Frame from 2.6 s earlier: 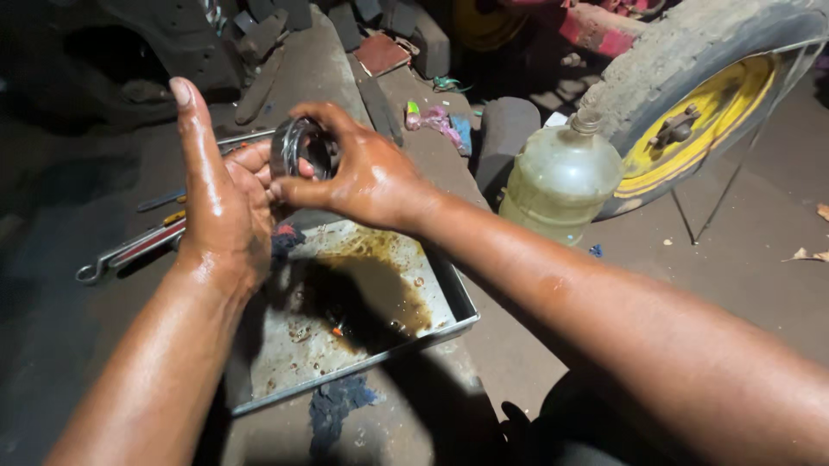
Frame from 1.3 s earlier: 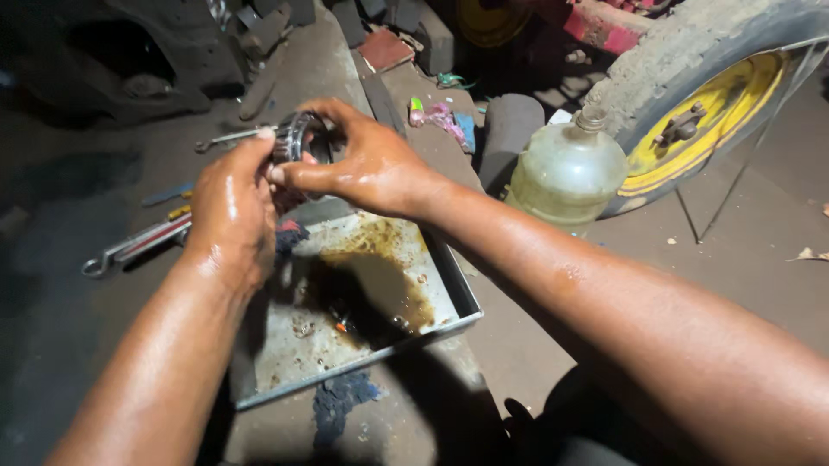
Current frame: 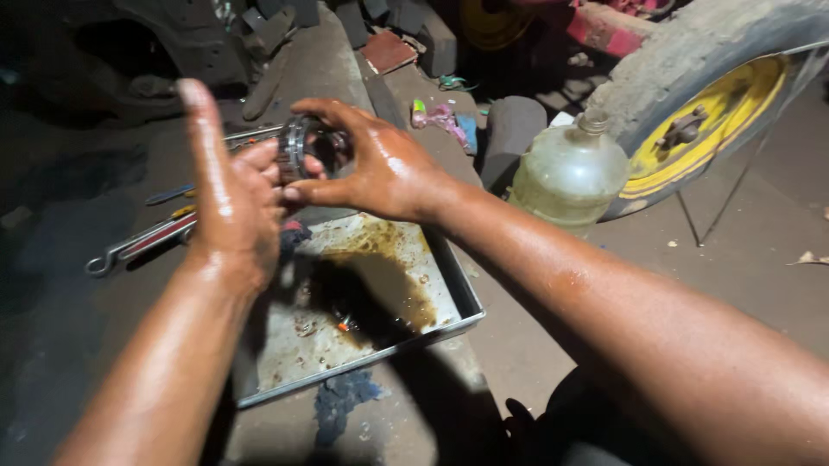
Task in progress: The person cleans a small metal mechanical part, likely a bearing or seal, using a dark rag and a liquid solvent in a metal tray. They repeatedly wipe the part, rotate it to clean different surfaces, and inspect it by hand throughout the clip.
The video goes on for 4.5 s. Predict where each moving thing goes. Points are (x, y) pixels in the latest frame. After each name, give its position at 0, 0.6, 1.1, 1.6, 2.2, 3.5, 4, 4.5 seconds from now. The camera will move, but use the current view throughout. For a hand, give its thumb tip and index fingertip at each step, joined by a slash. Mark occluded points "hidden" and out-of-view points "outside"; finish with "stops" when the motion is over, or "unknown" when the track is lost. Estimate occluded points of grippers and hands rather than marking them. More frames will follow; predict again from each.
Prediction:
steel tapered roller bearing: (313, 149) (308, 146) (297, 143) (292, 143) (299, 155) (290, 151) (309, 164) (296, 168)
left hand: (175, 92)/(303, 155) (175, 90)/(304, 153) (153, 91)/(298, 149) (134, 79)/(296, 137) (148, 86)/(297, 152) (150, 79)/(295, 142) (180, 95)/(316, 155) (175, 98)/(312, 159)
right hand: (296, 198)/(301, 100) (286, 194)/(295, 97) (292, 203)/(284, 86) (290, 211)/(316, 96) (313, 205)/(291, 91) (309, 210)/(302, 93) (322, 219)/(311, 107) (297, 187)/(319, 106)

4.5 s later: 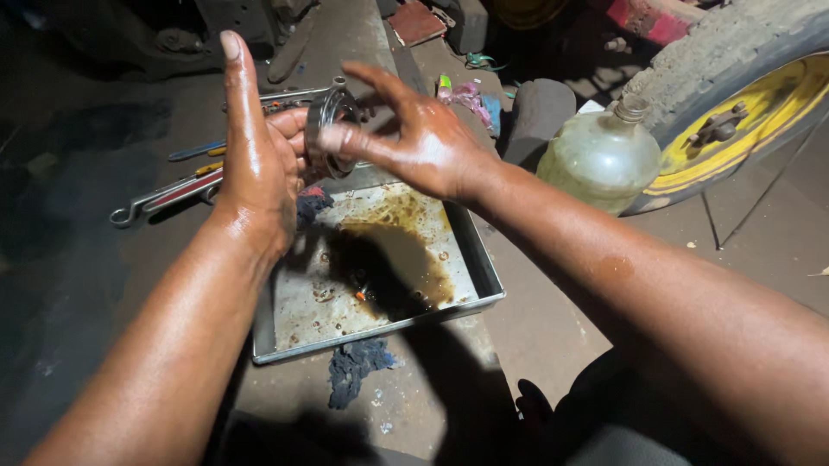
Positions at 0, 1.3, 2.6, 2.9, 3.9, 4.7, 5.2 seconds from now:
steel tapered roller bearing: (332, 132) (336, 125) (334, 119) (346, 113) (422, 173) (333, 166) (294, 160)
dark blue rag: (356, 368) (356, 368) (356, 368) (356, 368) (360, 359) (365, 369) (364, 229)
left hand: (219, 47)/(346, 125) (217, 36)/(351, 115) (232, 47)/(344, 119) (317, 104)/(336, 123) (354, 347)/(347, 348) (370, 367)/(354, 369) (269, 177)/(359, 167)
right hand: (333, 151)/(356, 69) (345, 84)/(354, 114) (315, 156)/(346, 73) (330, 167)/(343, 64) (413, 166)/(430, 149) (346, 191)/(346, 155) (304, 188)/(313, 139)

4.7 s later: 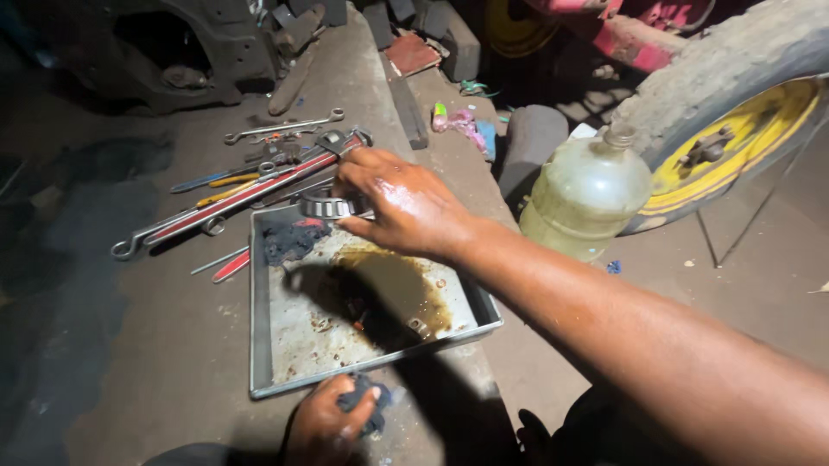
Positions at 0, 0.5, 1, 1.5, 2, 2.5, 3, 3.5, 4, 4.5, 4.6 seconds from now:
steel tapered roller bearing: (332, 205) (294, 199) (283, 196) (278, 189) (319, 195) (321, 205) (331, 201) (315, 207) (323, 212) (326, 210) (319, 211)
dark blue rag: (364, 403) (362, 272) (355, 195) (396, 136) (362, 150) (345, 161) (359, 160) (363, 215) (356, 175) (355, 184) (355, 183)
left hand: (369, 399)/(353, 400) (270, 216)/(358, 202) (218, 178)/(300, 161) (224, 165)/(312, 154) (277, 148)/(333, 163) (281, 158)/(324, 168) (296, 154)/(336, 167) (290, 178)/(340, 188) (292, 168)/(334, 184) (292, 162)/(332, 183) (285, 165)/(329, 182)
right hand: (344, 227)/(345, 193) (304, 229)/(313, 181) (316, 246)/(320, 157) (383, 148)/(401, 133) (335, 165)/(333, 133) (322, 178)/(320, 153) (330, 173)/(331, 154) (320, 231)/(315, 219) (326, 184)/(321, 155) (336, 181)/(333, 161) (333, 179)/(334, 160)

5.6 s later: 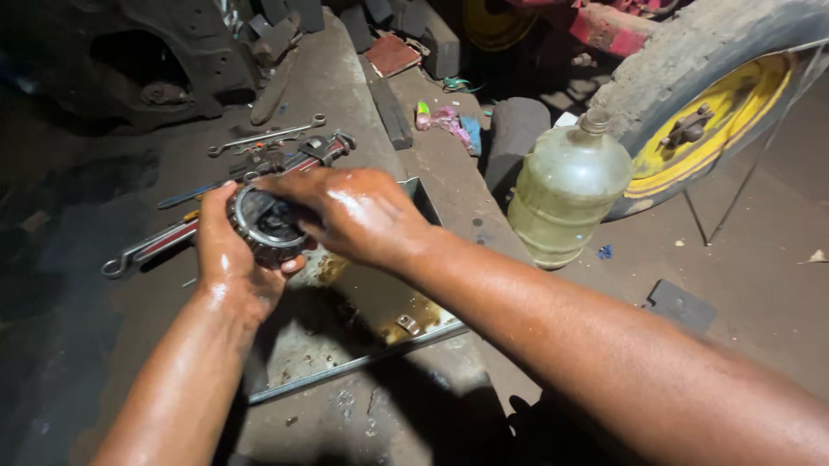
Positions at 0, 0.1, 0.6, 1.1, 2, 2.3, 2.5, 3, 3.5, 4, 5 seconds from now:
steel tapered roller bearing: (268, 223) (268, 223) (269, 231) (279, 241) (289, 250) (270, 240) (280, 238) (289, 233) (281, 232) (270, 216) (271, 229)
dark blue rag: (272, 214) (272, 198) (259, 200) (278, 210) (277, 230) (260, 219) (269, 218) (287, 216) (282, 225) (286, 199) (286, 214)
left hand: (225, 178)/(273, 185) (226, 181)/(280, 192) (225, 185)/(280, 190) (246, 197)/(283, 195) (260, 207)/(288, 215) (223, 185)/(279, 199) (198, 184)/(286, 196) (210, 192)/(289, 208) (228, 180)/(286, 198) (215, 171)/(269, 186) (225, 191)/(274, 206)
right hand: (299, 223)/(261, 181) (301, 199)/(283, 163) (267, 229)/(251, 177) (332, 72)/(300, 105) (270, 210)/(289, 192) (284, 235)/(259, 182) (296, 230)/(262, 185) (283, 218)/(273, 191) (286, 207)/(264, 174) (295, 204)/(298, 174) (288, 207)/(293, 178)

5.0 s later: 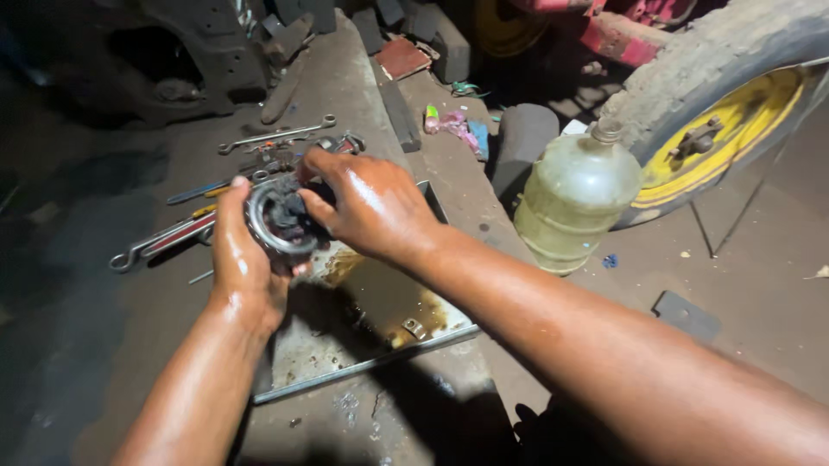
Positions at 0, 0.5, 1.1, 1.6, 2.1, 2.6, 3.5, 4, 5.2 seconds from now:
steel tapered roller bearing: (282, 220) (295, 224) (279, 233) (304, 182) (364, 207) (387, 248) (346, 239) (312, 214) (310, 299)
dark blue rag: (298, 206) (302, 190) (258, 207) (308, 153) (351, 173) (366, 219) (336, 199) (365, 174) (389, 264)
left hand: (237, 180)/(285, 197) (230, 170)/(300, 195) (211, 180)/(254, 183) (254, 124)/(297, 175) (361, 217)/(339, 199) (314, 346)/(305, 338) (327, 281)/(338, 277) (309, 185)/(321, 201) (298, 295)/(313, 299)
right hand: (301, 198)/(307, 170) (313, 176)/(312, 162) (285, 192)/(285, 178) (309, 188)/(298, 165) (376, 198)/(369, 161) (388, 240)/(379, 206) (353, 223)/(350, 196) (341, 172)/(370, 172) (402, 299)/(389, 282)

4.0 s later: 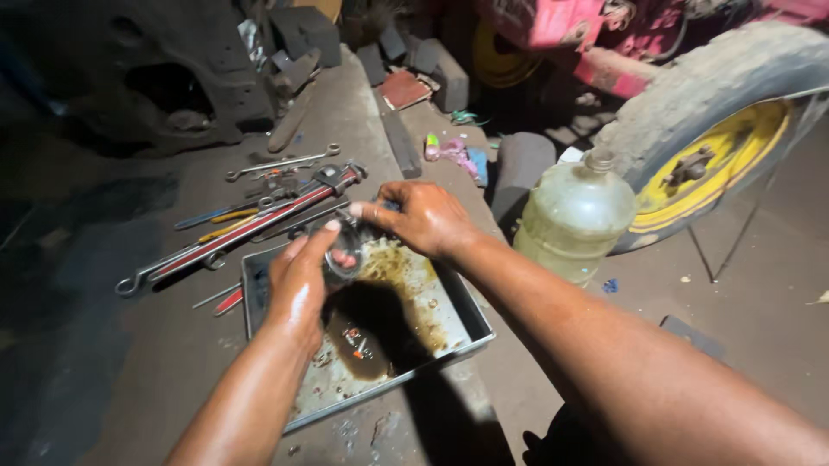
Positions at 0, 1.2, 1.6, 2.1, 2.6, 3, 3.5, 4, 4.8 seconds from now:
steel tapered roller bearing: (337, 249) (329, 328) (327, 334) (327, 346) (319, 333) (310, 334) (331, 329) (335, 335) (325, 336)
dark blue rag: (386, 211) (404, 293) (400, 303) (391, 304) (418, 242) stops
dark rag with red patch: (290, 275) (290, 275) (290, 275) (290, 275) (283, 280) (358, 283) (371, 300) (379, 318) (382, 311)
left hand: (336, 222)/(346, 236) (318, 324)/(332, 328) (311, 325)/(326, 324) (307, 307)/(321, 309) (301, 300)/(314, 303) (298, 309)/(309, 310) (320, 322)/(334, 331) (328, 330)/(338, 340) (317, 330)/(330, 345)
right hand: (365, 210)/(391, 208) (418, 328)/(405, 311) (417, 280)/(412, 282) (414, 306)/(404, 298) (321, 309)/(292, 288) (390, 284)/(384, 272) (394, 301)/(392, 296) (395, 307)/(395, 300) (411, 314)/(402, 310)

